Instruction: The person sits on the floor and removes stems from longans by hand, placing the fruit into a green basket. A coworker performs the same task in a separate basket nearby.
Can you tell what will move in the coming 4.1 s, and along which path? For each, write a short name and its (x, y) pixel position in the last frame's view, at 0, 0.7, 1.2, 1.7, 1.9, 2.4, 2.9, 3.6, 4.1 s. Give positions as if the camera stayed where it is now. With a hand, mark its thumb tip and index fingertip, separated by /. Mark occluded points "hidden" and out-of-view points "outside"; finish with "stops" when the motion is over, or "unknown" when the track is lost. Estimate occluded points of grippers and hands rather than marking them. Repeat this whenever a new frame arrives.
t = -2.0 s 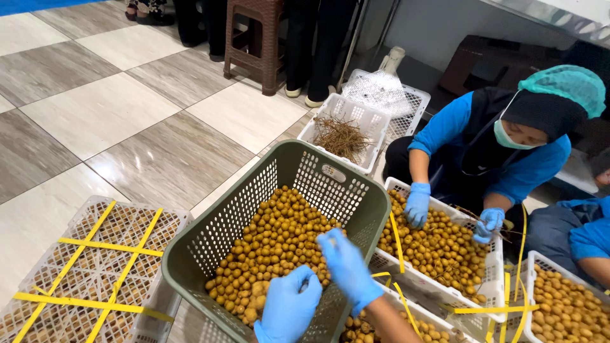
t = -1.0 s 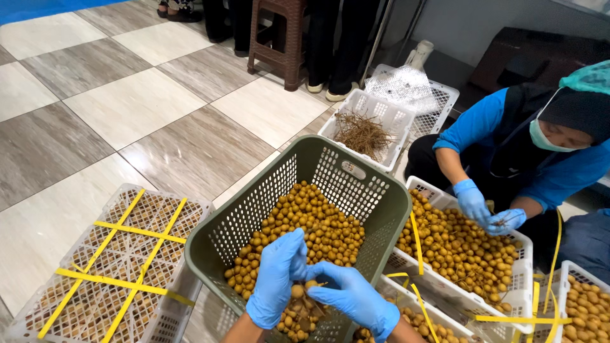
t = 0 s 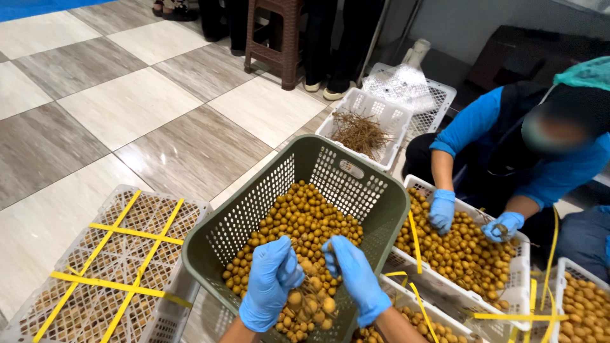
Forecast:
longan bunch on branching stem: (310, 298) (312, 292) (296, 290) (298, 275) (295, 272) (298, 284) (300, 300) (313, 267) (314, 264)
left hand: (280, 240)/(283, 267) (277, 227)/(283, 256) (272, 225)/(282, 240) (274, 227)/(283, 237) (261, 224)/(271, 235) (250, 228)/(259, 252) (257, 242)/(266, 267) (300, 247)/(307, 253) (298, 244)/(303, 252)
right hand: (331, 244)/(323, 251) (328, 247)/(329, 237) (301, 300)/(297, 279) (309, 281)/(312, 270) (322, 262)/(323, 241) (324, 293)/(308, 273) (311, 296)/(296, 266) (340, 269)/(332, 231) (335, 269)/(334, 242)

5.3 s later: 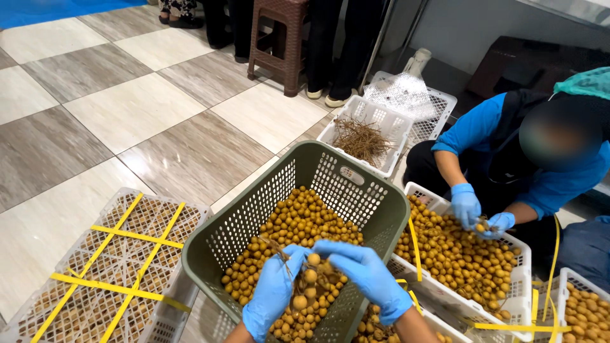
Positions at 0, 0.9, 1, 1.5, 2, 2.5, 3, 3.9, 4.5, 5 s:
longan bunch on branching stem: (313, 277) (315, 279) (313, 279) (303, 284) (305, 276) (304, 279) (303, 279) (302, 280) (290, 268) (297, 265)
left hand: (300, 255)/(310, 264) (305, 254)/(305, 263) (304, 253)/(299, 267) (292, 254)/(298, 264) (299, 258)/(298, 261) (291, 257)/(293, 266) (289, 256)/(290, 267) (287, 257)/(288, 268) (272, 250)/(278, 256) (285, 255)/(285, 261)
right hand: (333, 259)/(321, 244) (316, 267)/(319, 258) (318, 260)/(322, 251) (308, 281)/(305, 259) (309, 272)/(313, 257) (319, 265)/(312, 251) (325, 246)/(322, 236) (316, 261)/(308, 253) (321, 249)/(321, 249) (302, 272)/(304, 257)

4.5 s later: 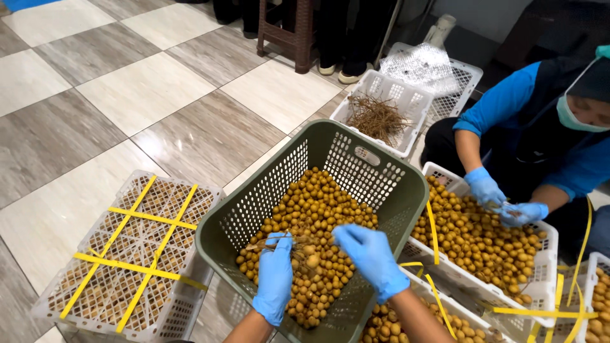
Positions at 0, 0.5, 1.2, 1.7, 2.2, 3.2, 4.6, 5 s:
longan bunch on branching stem: (304, 253) (311, 251) (306, 257) (307, 252) (304, 256) (305, 270) (303, 258) (297, 259)
left hand: (285, 236)/(292, 241) (299, 241)/(299, 247) (289, 239)/(299, 243) (285, 236)/(294, 239) (289, 247)/(294, 237) (280, 239)/(293, 250) (276, 240)/(289, 242) (272, 237)/(287, 240)
right hand: (336, 235)/(336, 235) (317, 258)/(318, 243) (320, 268)/(315, 248) (319, 249)/(324, 246) (323, 254)/(316, 240) (325, 255)/(315, 239) (328, 241)/(327, 235) (317, 259)/(306, 245)

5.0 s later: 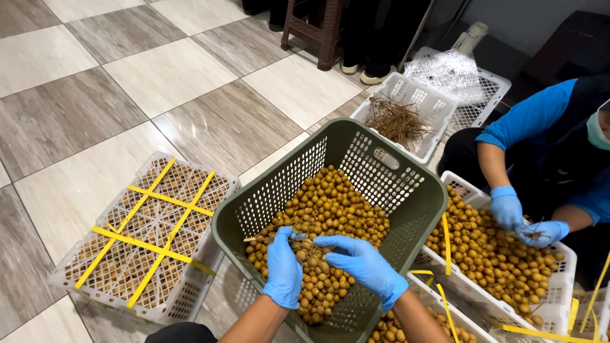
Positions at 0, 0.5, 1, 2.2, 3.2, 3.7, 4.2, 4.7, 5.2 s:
left hand: (285, 229)/(299, 234) (278, 229)/(294, 232) (287, 234)/(293, 226) (278, 230)/(292, 232) (284, 231)/(296, 233) (281, 229)/(296, 232) (276, 228)/(284, 229) (277, 226)/(293, 224) (310, 233)/(313, 236)
right hand: (329, 256)/(319, 241) (342, 229)/(346, 219) (323, 252)/(322, 242) (333, 242)/(329, 242) (324, 252)/(319, 240) (332, 239)/(330, 225) (325, 257)/(317, 247) (328, 243)/(327, 232) (331, 243)/(329, 237)

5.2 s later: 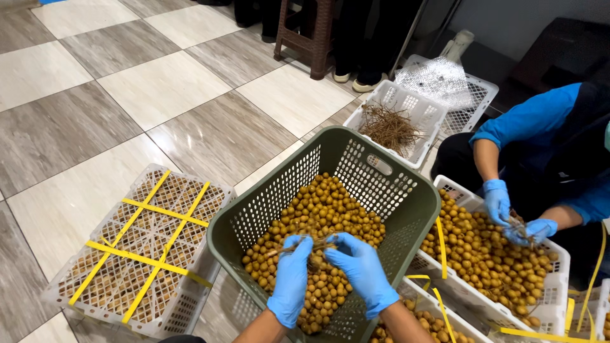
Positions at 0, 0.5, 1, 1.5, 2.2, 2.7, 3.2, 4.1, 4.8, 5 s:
left hand: (307, 240)/(310, 243) (315, 244)/(316, 254) (308, 239)/(320, 242) (311, 239)/(325, 241) (314, 243)/(318, 247) (302, 236)/(312, 235) (310, 248)/(307, 233) (307, 249)/(310, 240) (314, 248)/(313, 242) (311, 243)/(308, 237)
right hand: (327, 250)/(326, 244) (335, 242)/(340, 239) (331, 257)/(331, 238) (333, 259)/(327, 239) (340, 245)/(342, 230) (321, 266)/(318, 250) (315, 262)/(320, 254) (324, 257)/(321, 247) (325, 249)/(330, 242) (329, 252)/(326, 243)

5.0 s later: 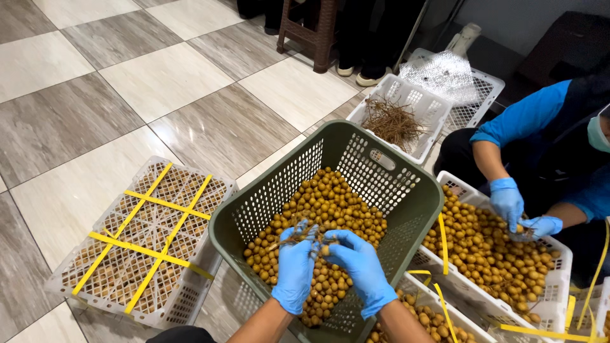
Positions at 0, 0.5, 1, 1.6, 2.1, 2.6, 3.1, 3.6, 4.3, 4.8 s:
longan bunch on branching stem: (307, 239) (299, 237) (331, 250) (354, 238) hidden hidden hidden hidden hidden hidden
left hand: (314, 237)/(310, 231) (310, 248)/(301, 225) (322, 229)/(324, 233) (309, 193)/(306, 199) (306, 178)/(303, 178) (314, 216)/(308, 208) (315, 242)/(307, 229) (316, 256)/(308, 237) (346, 267)/(336, 245) (369, 290)/(361, 264)
right hand: (331, 247)/(328, 237) (326, 252)/(330, 241) (339, 253)/(331, 228) (354, 248)/(356, 242) (439, 152)/(427, 156) (436, 312)/(429, 314) outside/(396, 325) (390, 342)/(397, 333) outside outside

